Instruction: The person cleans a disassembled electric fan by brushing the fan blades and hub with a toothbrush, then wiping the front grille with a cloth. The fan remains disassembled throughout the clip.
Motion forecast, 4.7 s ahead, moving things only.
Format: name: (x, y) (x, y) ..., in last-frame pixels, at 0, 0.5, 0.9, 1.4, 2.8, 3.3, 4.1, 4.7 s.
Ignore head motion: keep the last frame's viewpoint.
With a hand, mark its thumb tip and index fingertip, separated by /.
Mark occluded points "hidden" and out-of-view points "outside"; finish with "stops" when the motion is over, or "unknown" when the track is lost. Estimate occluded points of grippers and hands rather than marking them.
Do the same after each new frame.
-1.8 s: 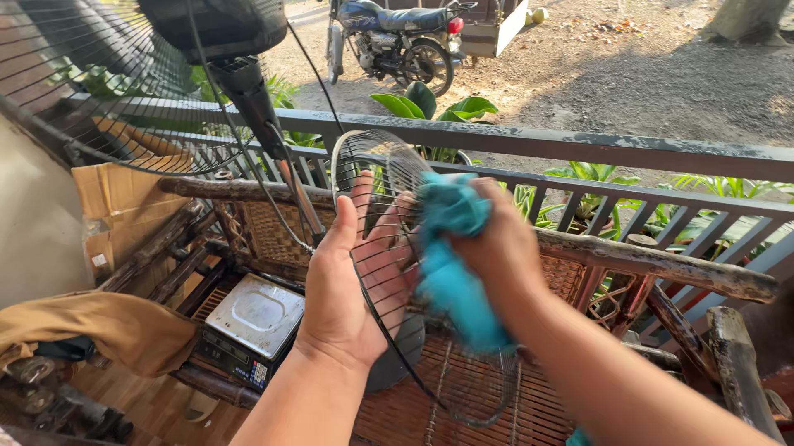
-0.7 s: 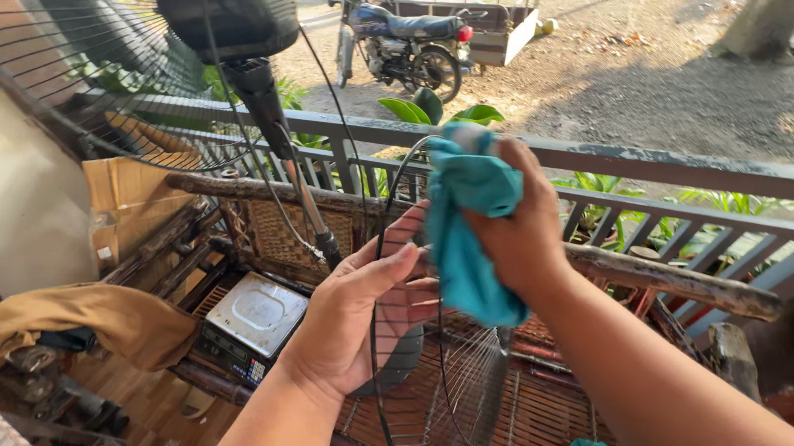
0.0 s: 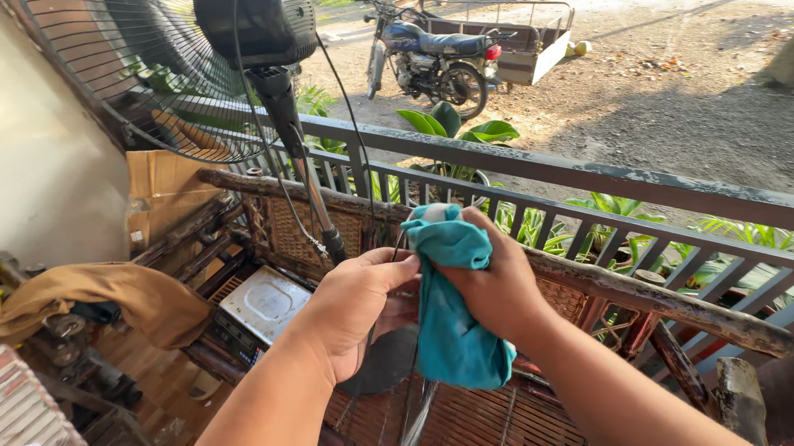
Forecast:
black wire fan grille: (403, 341) (352, 410) (158, 429) outside outside (33, 369) (102, 421) (120, 414)
teal cloth: (454, 295) (365, 293) (199, 336) outside (108, 316) (181, 289) (134, 290) (108, 296)
left hand: (411, 256)/(425, 264) (327, 274)/(361, 293) (56, 332)/(142, 297) outside outside outside outside/(43, 365) outside/(33, 338)
right hand: (430, 260)/(434, 233) (344, 271)/(357, 236) (156, 309)/(172, 280) outside (56, 297)/(48, 276) (155, 263)/(137, 245) (89, 263)/(67, 262) (88, 300)/(38, 279)

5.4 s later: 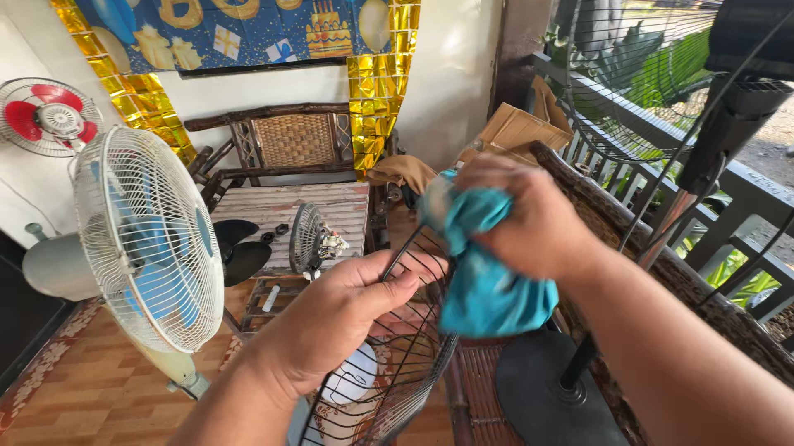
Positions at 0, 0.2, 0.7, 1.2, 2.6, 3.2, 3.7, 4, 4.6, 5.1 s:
black wire fan grille: (399, 341) (417, 324) (414, 334) (291, 300) (267, 276) (394, 419) (399, 376) (393, 385) (373, 435) (413, 421)
teal cloth: (484, 260) (535, 246) (504, 260) (360, 296) (316, 335) (403, 271) (457, 330) (471, 337) (498, 266) (547, 302)
left hand: (410, 279)/(437, 277) (395, 287)/(430, 285) (342, 311)/(382, 290) (215, 241)/(272, 226) (187, 229)/(255, 197) (344, 295)/(392, 302) (368, 296)/(406, 289) (351, 315)/(398, 287) (345, 339)/(388, 330) (349, 421)/(401, 403)
right hand: (472, 231)/(451, 201) (518, 209)/(500, 187) (476, 222)/(464, 213) (337, 247)/(335, 232) (310, 295)/(322, 247) (395, 242)/(388, 203) (438, 284)/(440, 257) (452, 297)/(451, 272) (488, 241)/(485, 215) (512, 272)/(500, 241)

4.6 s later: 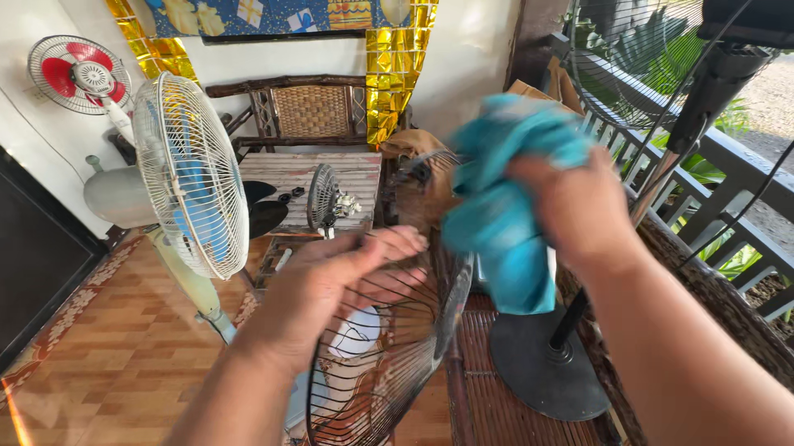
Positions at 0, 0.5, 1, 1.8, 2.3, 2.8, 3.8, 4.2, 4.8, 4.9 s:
black wire fan grille: (395, 322) (423, 334) (414, 323) (407, 348) (392, 285) (386, 248) (450, 255) (461, 234) (462, 221) (462, 213)
teal cloth: (509, 201) (548, 255) (529, 240) (495, 255) (529, 250) (579, 269) (536, 195) (384, 271) (492, 265) (492, 268)
left hand: (377, 242)/(410, 246) (382, 291)/(421, 293) (390, 228)/(367, 270) (413, 231)/(399, 244) (395, 208)/(372, 224) (223, 168)/(229, 173) (323, 235)/(345, 229) (339, 210)/(369, 201) (367, 206)/(374, 188) (371, 212)/(376, 190)
right hand: (502, 176)/(501, 156) (519, 227)/(510, 198) (491, 183)/(510, 190) (427, 220)/(433, 191) (520, 194)/(515, 186) (561, 197)/(545, 207) (553, 131)/(535, 149) (395, 303)/(384, 256) (468, 237)/(470, 199) (472, 230)/(480, 196)

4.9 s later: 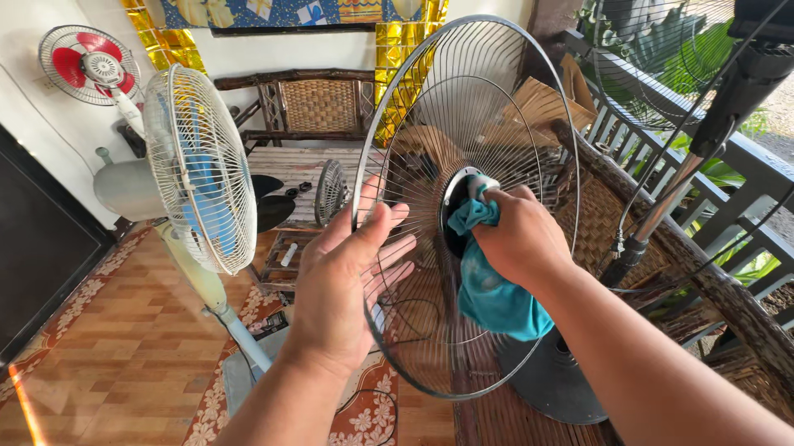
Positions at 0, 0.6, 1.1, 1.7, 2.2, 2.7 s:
black wire fan grille: (466, 211) (477, 202) (494, 227) (501, 230) (408, 123) (424, 88)
teal cloth: (496, 266) (496, 261) (492, 272) (515, 294) (566, 317) (576, 305)
left hand: (374, 208)/(380, 185) (383, 219)/(379, 179) (407, 229)/(403, 192) (421, 227)/(417, 192) (243, 136)/(261, 110) (151, 112)/(214, 51)
right hand: (477, 228)/(486, 194) (476, 220)/(482, 199) (495, 230)/(495, 216) (504, 252)/(504, 236) (578, 237)/(550, 234) (601, 230)/(567, 221)

